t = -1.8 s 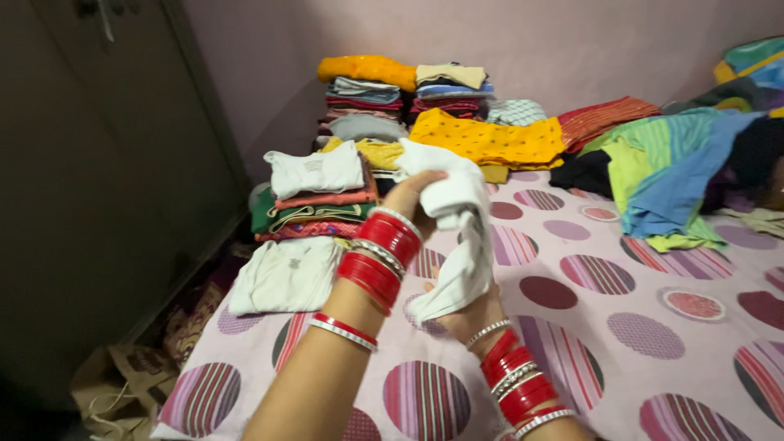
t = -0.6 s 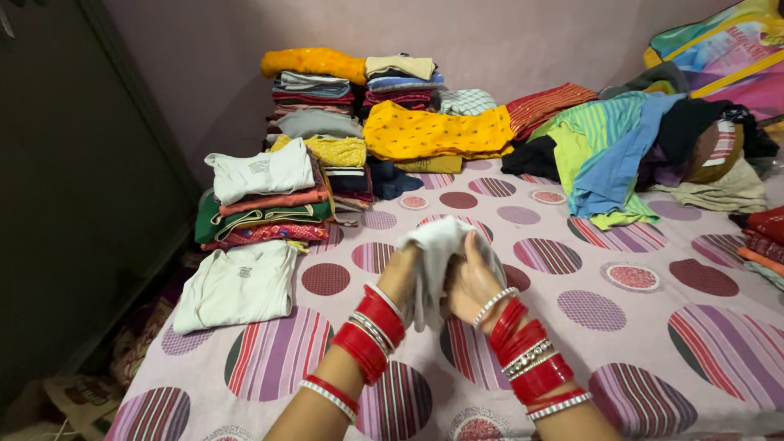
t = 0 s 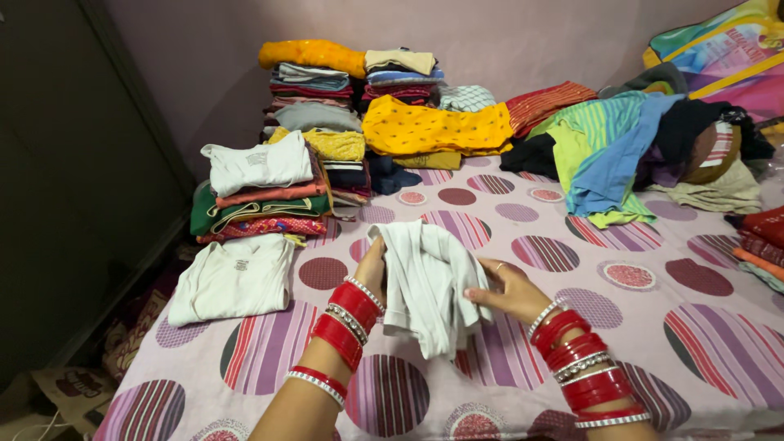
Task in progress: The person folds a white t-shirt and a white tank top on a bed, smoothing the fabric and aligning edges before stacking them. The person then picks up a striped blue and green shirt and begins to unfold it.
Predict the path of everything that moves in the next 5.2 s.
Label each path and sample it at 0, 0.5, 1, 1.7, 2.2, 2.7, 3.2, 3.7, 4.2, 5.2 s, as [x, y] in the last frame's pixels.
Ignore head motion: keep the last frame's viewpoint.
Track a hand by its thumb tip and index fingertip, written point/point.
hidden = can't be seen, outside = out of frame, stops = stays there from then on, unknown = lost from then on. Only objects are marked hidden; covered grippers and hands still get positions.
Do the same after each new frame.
white tank top: [431, 284] [442, 313] [440, 302] [445, 304] [443, 311] [444, 307] [443, 304] [437, 299] [421, 254] [405, 316]
left hand: [384, 231]/[416, 237] [381, 278]/[392, 289] [431, 346]/[418, 313] [415, 290]/[397, 293] [408, 301]/[396, 277] [400, 297]/[383, 270] [414, 297]/[385, 308] [400, 262]/[395, 278] [372, 218]/[377, 218] [367, 294]/[345, 294]
right hand: [468, 293]/[471, 259] [499, 273]/[501, 279] [488, 327]/[492, 292] [486, 277]/[483, 260] [472, 282]/[478, 266] [473, 260]/[476, 247] [466, 302]/[473, 272] [478, 259]/[470, 273] [473, 235]/[463, 227] [440, 290]/[438, 275]

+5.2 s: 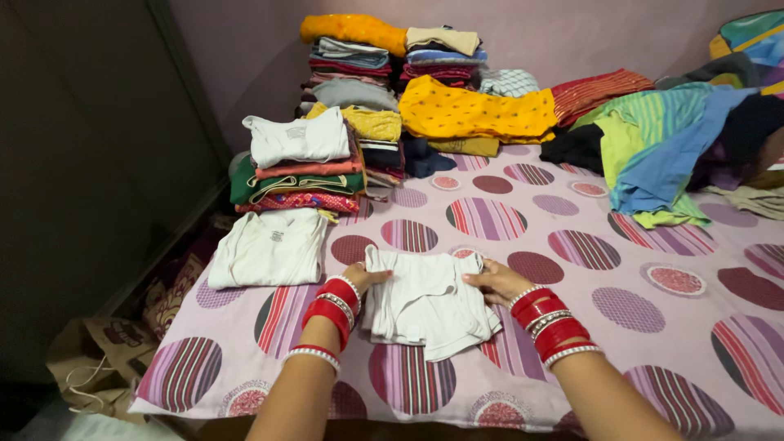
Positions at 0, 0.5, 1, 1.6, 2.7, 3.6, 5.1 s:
white tank top: [426, 300] [314, 250] [272, 246] [278, 248] stops
blue and green striped cloth: [655, 147] [655, 147] [655, 147] [655, 147] [655, 147] [573, 189] [502, 215]
left hand: [390, 276]/[368, 275] [271, 231]/[266, 228] [299, 248]/[275, 229] [413, 249]/[390, 233] [520, 248]/[497, 226] [454, 262]/[453, 257] [457, 215]/[473, 193]
right hand: [464, 277]/[463, 262] [364, 226]/[371, 197] [328, 241]/[335, 219] [385, 280]/[384, 252] [587, 217]/[590, 207] [554, 254]/[562, 237] [549, 207]/[543, 200]

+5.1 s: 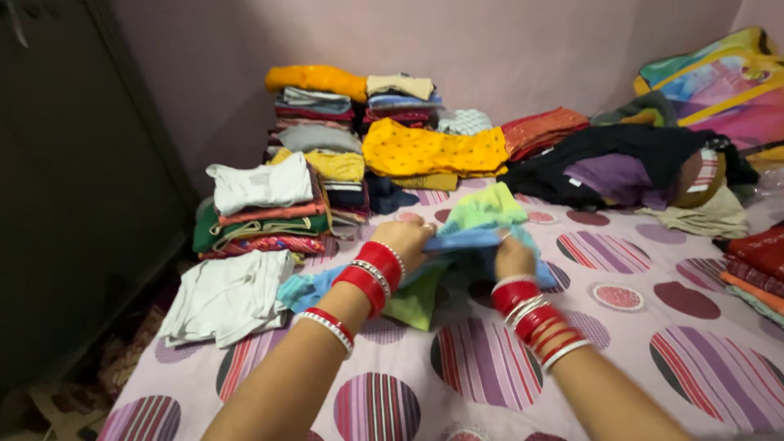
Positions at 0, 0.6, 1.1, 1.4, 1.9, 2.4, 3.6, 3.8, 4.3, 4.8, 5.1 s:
blue and green striped cloth: [459, 251] [439, 215] [494, 199] [494, 272] [489, 302] [509, 309] [503, 294] [492, 304] [497, 309] [506, 319] [506, 319]
left hand: [418, 253]/[431, 231] [290, 151]/[298, 140] [328, 85]/[333, 87] [323, 169]/[318, 155] [354, 221]/[346, 217] [421, 261]/[398, 228] [324, 319]/[345, 296] [311, 338]/[312, 335] [425, 304]/[411, 284] [430, 301]/[406, 277] [422, 292]/[407, 271]
right hand: [505, 240]/[500, 233] [598, 147]/[595, 136] [721, 54]/[710, 42] [659, 109]/[656, 97] [609, 205]/[611, 194] [506, 254]/[525, 220] [516, 349]/[483, 321] [533, 379]/[482, 352] [476, 324]/[479, 300] [520, 286]/[532, 262] [454, 298]/[449, 280]

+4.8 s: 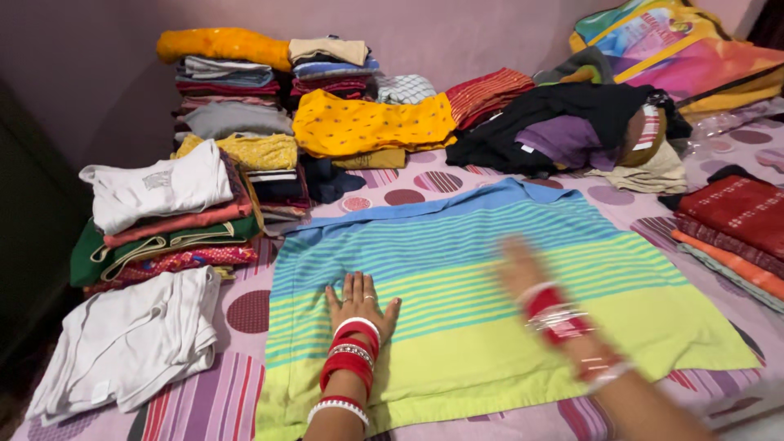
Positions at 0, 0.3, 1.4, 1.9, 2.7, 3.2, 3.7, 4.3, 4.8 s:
left hand: [393, 300]/[364, 274] [383, 290]/[364, 266] [392, 249]/[363, 233] [387, 246]/[362, 230] [318, 241]/[293, 215] [285, 229]/[278, 222] [312, 302]/[289, 279] [314, 299]/[289, 276] [321, 293]/[287, 270]
right hand: [488, 266]/[499, 239] [419, 287]/[412, 268] [540, 196]/[559, 187] [423, 239]/[440, 221] [419, 246]/[434, 226] [419, 247]/[434, 227] [418, 245]/[432, 225] [339, 320]/[347, 288] [588, 280]/[620, 265]

